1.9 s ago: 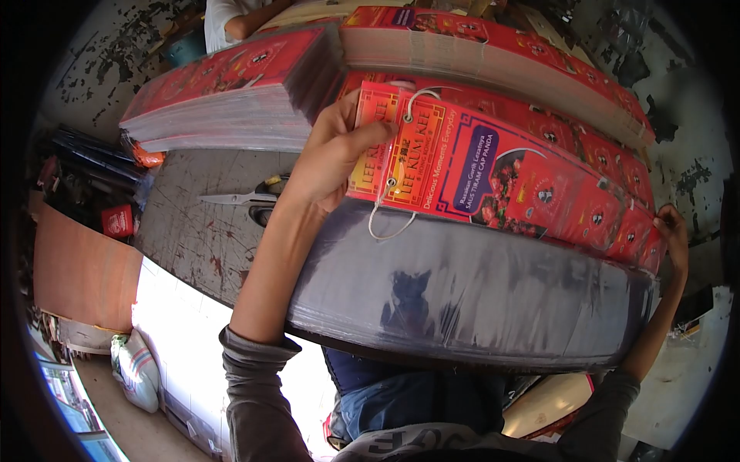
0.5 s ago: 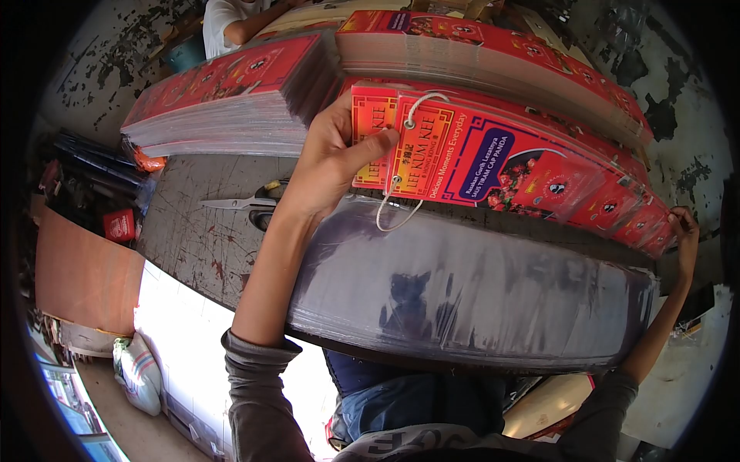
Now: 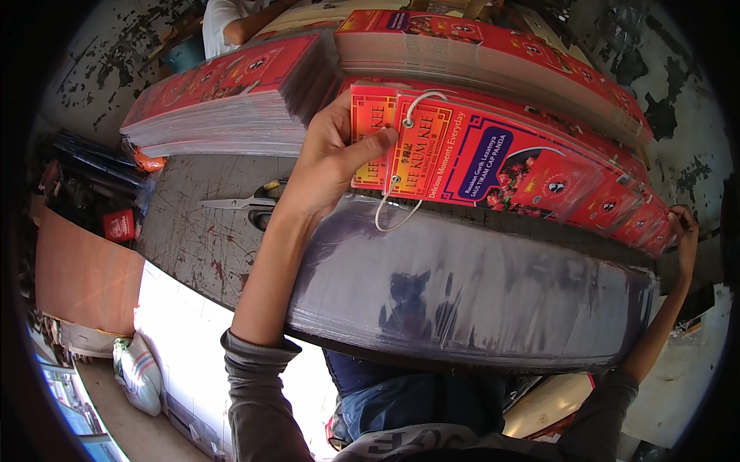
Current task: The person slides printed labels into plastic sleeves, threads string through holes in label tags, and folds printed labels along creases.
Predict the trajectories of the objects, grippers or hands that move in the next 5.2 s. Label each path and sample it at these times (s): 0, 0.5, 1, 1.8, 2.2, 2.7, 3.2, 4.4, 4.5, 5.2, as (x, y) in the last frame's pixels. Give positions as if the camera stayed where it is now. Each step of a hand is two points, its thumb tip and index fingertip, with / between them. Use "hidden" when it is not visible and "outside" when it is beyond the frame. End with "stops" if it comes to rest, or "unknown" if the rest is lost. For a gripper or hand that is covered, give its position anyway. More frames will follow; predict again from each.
sleeved red label with string loop: (561, 187) (559, 186) (557, 186) (555, 187) (554, 187) (552, 186) (558, 188) (559, 160) (558, 164) (700, 152)
long red printed label: (368, 118) (368, 117) (364, 117) (362, 119) (362, 117) (361, 116) (367, 114) (537, 202) (538, 205) (559, 192)
left hand: (398, 132)/(399, 97) (400, 129)/(402, 94) (397, 131)/(398, 91) (393, 133)/(398, 97) (392, 133)/(400, 94) (392, 132)/(399, 96) (388, 132)/(393, 103) (379, 105)/(389, 109) (380, 103)/(393, 110) (383, 110)/(395, 113)
right hand: (670, 214)/(670, 215) (669, 213)/(670, 213) (670, 214)/(672, 216) (669, 214)/(671, 217) (668, 212)/(671, 217) (664, 210)/(665, 202) (656, 214)/(655, 191) (638, 189)/(649, 178) (635, 189)/(647, 178) (716, 193)/(713, 197)

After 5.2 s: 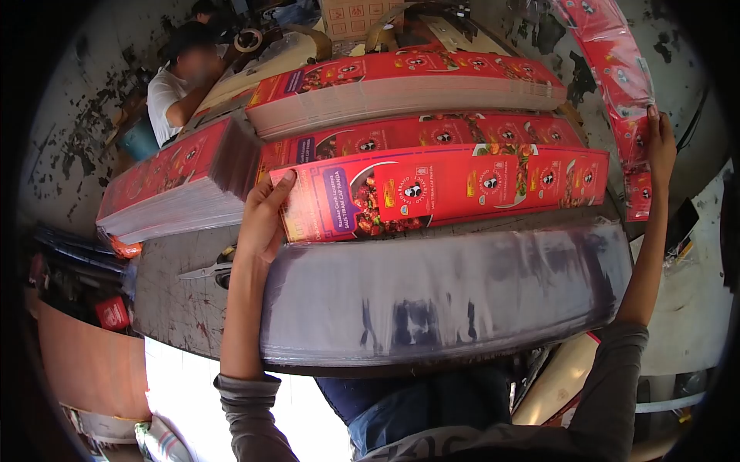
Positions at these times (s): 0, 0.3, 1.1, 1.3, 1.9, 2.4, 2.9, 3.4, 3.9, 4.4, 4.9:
sleeved red label with string loop: (621, 81) (603, 95) hidden hidden hidden hidden hidden hidden hidden hidden hidden
long red printed label: (465, 185) (457, 186) (461, 196) (466, 196) (500, 148) (349, 142) (202, 152) (434, 217) (437, 210) (437, 216) (433, 231)
clear plastic sleeve: (453, 291) (453, 291) (453, 291) (453, 291) (453, 291) (445, 289) (430, 292) (433, 297) (415, 291) (403, 293) (411, 285)
left hand: (288, 170)/(302, 167) (270, 167)/(287, 165) (259, 163)/(289, 153) (259, 163)/(294, 150) (299, 289)/(290, 257) (281, 296)/(295, 287) (280, 303)/(286, 297) (281, 292)/(280, 273) (245, 275)/(242, 259) (249, 266)/(240, 241) (249, 265)/(242, 233)
right hand: (651, 110)/(651, 117) (628, 118)/(632, 121) (524, 138)/(516, 118) (489, 177)/(496, 162) (526, 133)/(545, 127) (365, 108)/(400, 95) (171, 108)/(203, 95) (450, 194)/(465, 193) (472, 196)/(482, 176) (467, 198)/(483, 181) (461, 213)/(472, 194)

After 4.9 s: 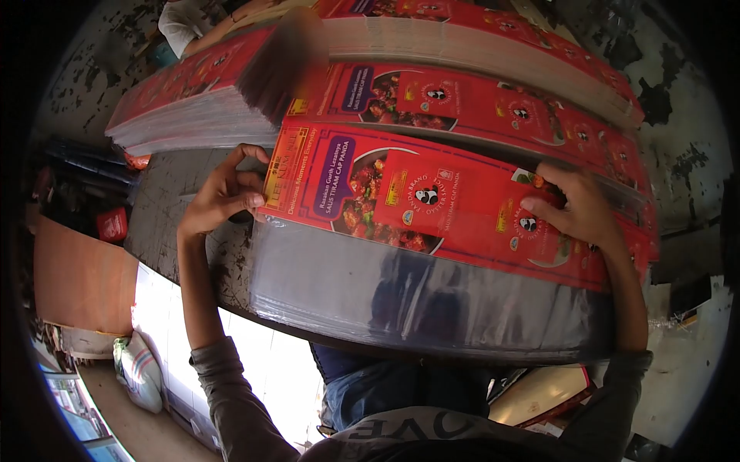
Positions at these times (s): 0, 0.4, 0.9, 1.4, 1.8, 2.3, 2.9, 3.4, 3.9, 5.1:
long red printed label: (488, 211) (486, 220) (508, 230) (489, 225) (486, 225) (489, 225) (485, 225) (484, 242) (482, 247) (481, 270)
clear plastic sleeve: (445, 263) (468, 272) (477, 276) (465, 272) (461, 274) (464, 271) (463, 269) (464, 269) (463, 271) (462, 284)
left hand: (265, 199)/(264, 159) (268, 198)/(266, 139) (346, 204)/(338, 140) (337, 194)/(322, 139) (336, 190)/(325, 138) (328, 187)/(319, 145) (342, 205)/(325, 143) (330, 194)/(317, 156) (323, 191)/(317, 160) (323, 193)/(310, 179)
right hand: (526, 203)/(540, 186) (531, 220)/(534, 193) (631, 258)/(636, 220) (622, 254)/(633, 235) (624, 253)/(632, 236) (624, 251)/(632, 237) (624, 251)/(631, 237) (625, 253)/(633, 242) (621, 250)/(634, 242) (624, 259)/(633, 254)

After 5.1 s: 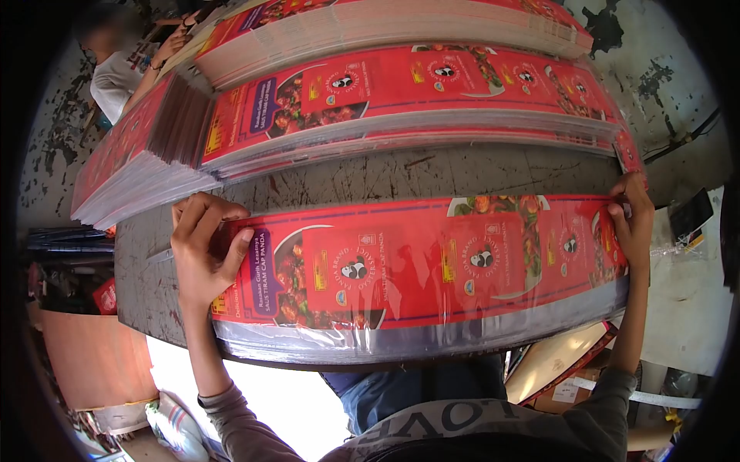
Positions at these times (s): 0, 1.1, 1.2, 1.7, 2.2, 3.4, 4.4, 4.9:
long red printed label: (432, 263) (432, 271) (433, 273) (433, 273) (433, 271) (433, 272) (433, 281) (433, 281)
left hand: (248, 227)/(234, 217) (264, 237)/(243, 221) (262, 236)/(240, 221) (261, 237)/(235, 229) (261, 237)/(236, 228) (257, 234)/(236, 228) (236, 228)/(219, 230) (234, 226)/(218, 229)
right hand: (609, 202)/(619, 193) (599, 200)/(617, 196) (596, 207)/(616, 198) (595, 219)/(623, 207) (596, 216)/(624, 208) (597, 208)/(619, 208) (619, 217)/(634, 213) (620, 204)/(630, 207)

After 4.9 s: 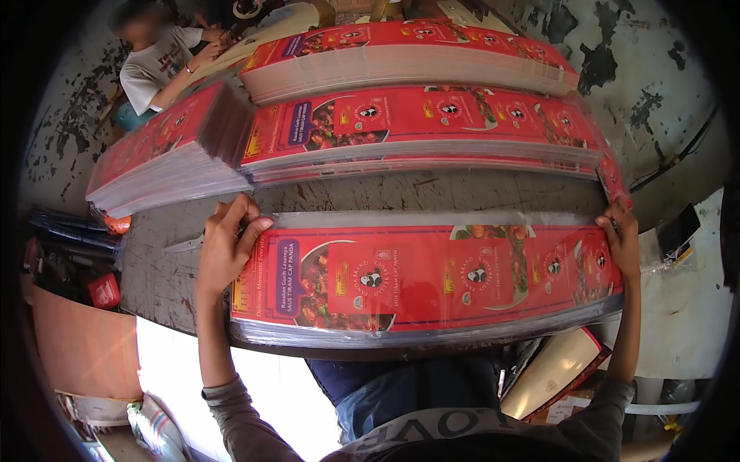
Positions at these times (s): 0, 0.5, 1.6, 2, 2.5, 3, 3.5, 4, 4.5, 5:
long red printed label: (436, 276) (436, 274) (435, 274) (439, 276) (441, 284) (466, 234) (429, 112) stops
clear plastic sleeve: (436, 271) (436, 269) (435, 269) (439, 272) (441, 278) (466, 229) (429, 111) stops
left hand: (267, 221)/(252, 221) (270, 224)/(253, 223) (221, 282)/(222, 259) (196, 296)/(210, 259) (191, 319)/(200, 275) (152, 281)/(179, 245) (275, 132)/(263, 99) (294, 153)/(300, 131) stops
right hand: (600, 219)/(609, 221) (598, 220)/(611, 223) (626, 226)/(622, 223) (640, 226)/(629, 208) (636, 255)/(630, 234) (671, 198)/(661, 179) (588, 116)/(585, 117) (586, 111)/(591, 101) (482, 59)/(489, 35) (485, 58)/(490, 37)

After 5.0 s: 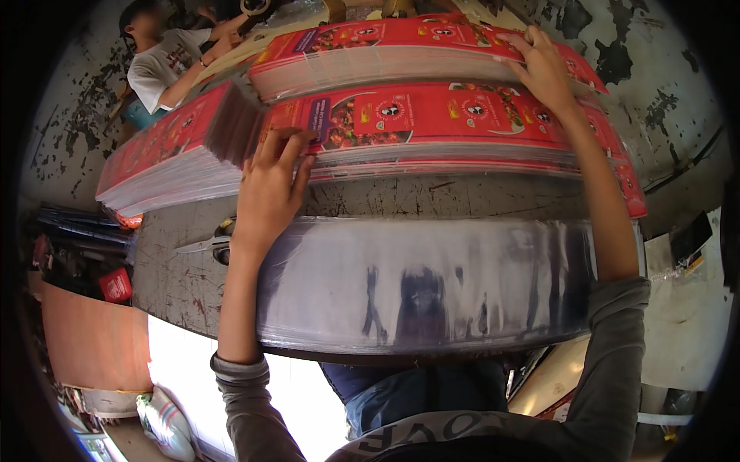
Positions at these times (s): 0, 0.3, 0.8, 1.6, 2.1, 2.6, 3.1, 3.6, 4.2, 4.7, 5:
long red printed label: (412, 31) (417, 35) (455, 53) (511, 165) (520, 170) (510, 170) (519, 167) (516, 167) (516, 167) (510, 165) (510, 163)
left hand: (308, 157)/(310, 136) (308, 159)/(309, 138) (231, 131)/(274, 108) (269, 140)/(329, 131) unknown
right hand: (502, 57)/(507, 35) (512, 67)/(503, 41) (571, 100)/(552, 66) (576, 180)/(565, 143) (558, 184)/(550, 142) (558, 186)/(550, 143) (562, 187)/(551, 146) (559, 192)/(549, 145) (555, 194)/(546, 146) stops

